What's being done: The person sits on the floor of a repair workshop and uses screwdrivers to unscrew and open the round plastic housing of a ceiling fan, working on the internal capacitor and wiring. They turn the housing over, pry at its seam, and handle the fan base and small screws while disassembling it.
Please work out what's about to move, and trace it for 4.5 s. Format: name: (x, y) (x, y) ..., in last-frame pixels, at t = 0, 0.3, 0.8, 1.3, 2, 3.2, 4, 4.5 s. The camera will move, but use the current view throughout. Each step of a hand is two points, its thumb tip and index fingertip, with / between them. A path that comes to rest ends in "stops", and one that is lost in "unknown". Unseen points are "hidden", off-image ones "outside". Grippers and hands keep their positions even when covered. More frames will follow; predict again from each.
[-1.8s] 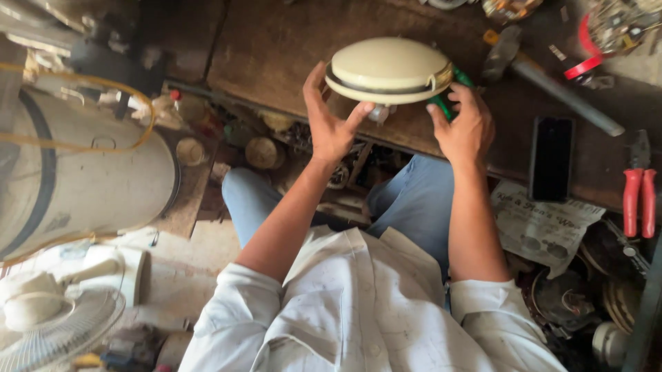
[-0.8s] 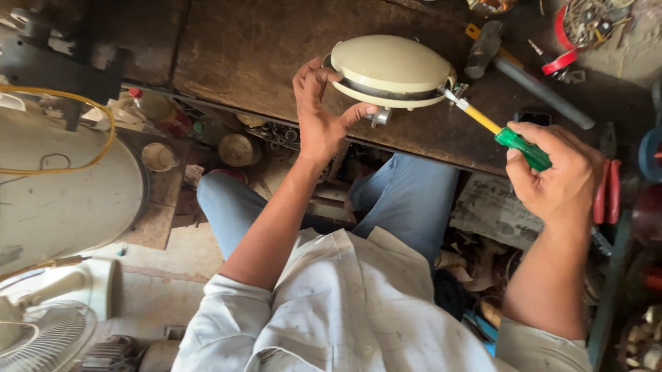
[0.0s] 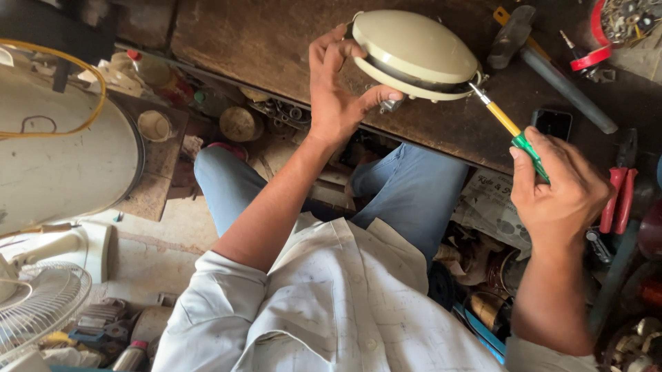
cream round ceiling fan housing: (414, 55) (416, 55) (419, 62) (407, 57) (408, 47) (433, 72) (436, 89) (410, 74)
green screwdriver with yellow-sleeved shaft: (514, 131) (511, 134) (506, 140) (502, 134) (499, 126) (464, 124) (464, 140) (513, 148)
left hand: (400, 95)/(360, 54) (402, 96)/(364, 52) (391, 90)/(361, 40) (378, 90)/(348, 46) (381, 88)/(347, 45) (411, 96)/(384, 49) (418, 106)/(396, 64) (372, 74)/(350, 57)
right hand: (520, 141)/(532, 128) (515, 146)/(530, 135) (512, 156)/(526, 143) (508, 148)/(521, 137) (503, 136)/(519, 128) (479, 152)/(486, 135) (474, 162)/(488, 151) (514, 164)/(531, 155)

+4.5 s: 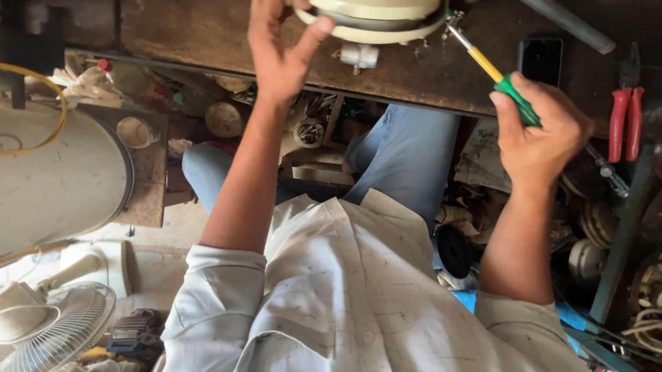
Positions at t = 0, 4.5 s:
cream round ceiling fan housing: (372, 16) outside
green screwdriver with yellow-sleeved shaft: (496, 76) outside
left hand: (331, 23)/(305, 9) outside
right hand: (500, 94)/(517, 80) (332, 69)/(332, 85)

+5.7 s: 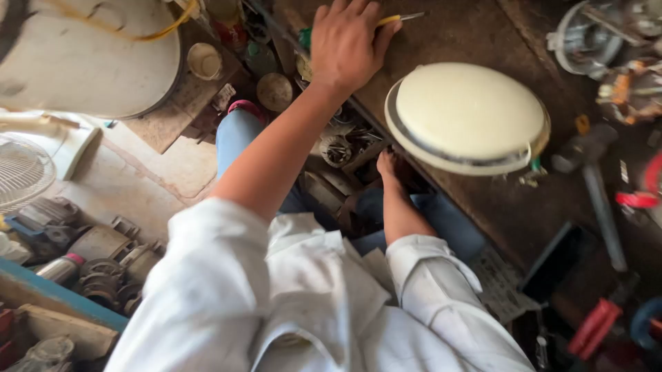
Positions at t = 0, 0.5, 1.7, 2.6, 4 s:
green screwdriver with yellow-sleeved shaft: (374, 24) (274, 133) (316, 175) (306, 172) (307, 166)
green screwdriver with bare steel shaft: hidden (390, 195) (334, 179) (331, 185) (345, 180)
left hand: (397, 21)/(378, 11) (261, 113)/(290, 112) (312, 172)/(334, 166) (298, 162)/(332, 150) (304, 167)/(332, 160)
right hand: (398, 130)/(390, 131) (384, 234)/(373, 206) (326, 231)/(333, 203) (344, 219)/(326, 202) (347, 199)/(334, 188)

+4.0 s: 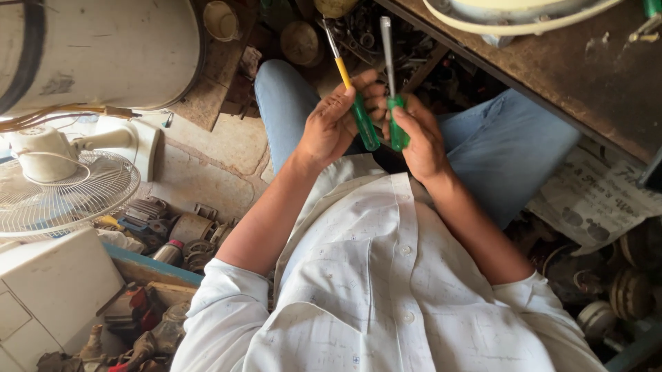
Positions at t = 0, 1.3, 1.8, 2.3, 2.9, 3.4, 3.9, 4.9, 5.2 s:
green screwdriver with yellow-sleeved shaft: (349, 86) (364, 92) (339, 79) (325, 65) (335, 93) (368, 129) (378, 139) (351, 112) (372, 106)
green screwdriver with bare steel shaft: (393, 91) (381, 95) (377, 98) (362, 94) (450, 122) (407, 137) (418, 151) (436, 149) (460, 152)
left hand: (346, 87)/(374, 73) (369, 101)/(389, 80) (353, 83)/(369, 72) (350, 73)/(355, 69) (348, 106)/(358, 123) (381, 146)/(385, 161) (389, 159)/(388, 170) (373, 145)/(373, 139) (389, 141)/(400, 122)
right hand: (400, 111)/(383, 104) (384, 111)/(374, 101) (385, 115)/(372, 111) (381, 109)/(354, 112) (430, 130)/(442, 103) (434, 141)/(439, 122) (436, 157)/(438, 137) (450, 161)/(458, 141) (467, 164)/(482, 148)

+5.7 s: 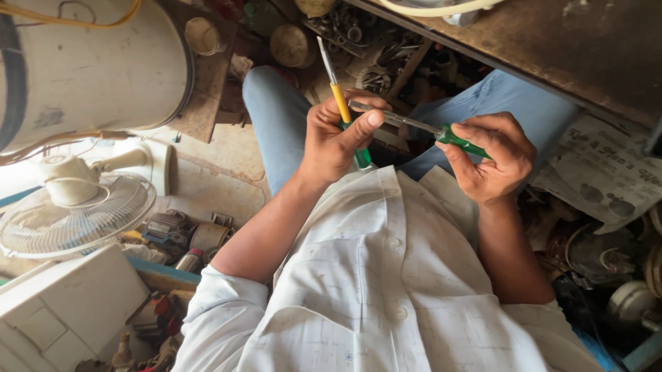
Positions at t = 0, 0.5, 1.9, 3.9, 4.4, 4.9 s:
cream round ceiling fan housing: (440, 6) (440, 6) (440, 6) (440, 6) outside outside
green screwdriver with yellow-sleeved shaft: (342, 105) (337, 102) (527, 72) (331, 11) outside outside
green screwdriver with bare steel shaft: (426, 128) (406, 140) (601, 146) hidden hidden outside
left hand: (379, 117)/(381, 107) (374, 120)/(365, 120) (512, 80)/(518, 52) (327, 21)/(326, 2) unknown
right hand: (440, 139)/(456, 127) (424, 153)/(424, 139) (586, 174)/(584, 158) unknown

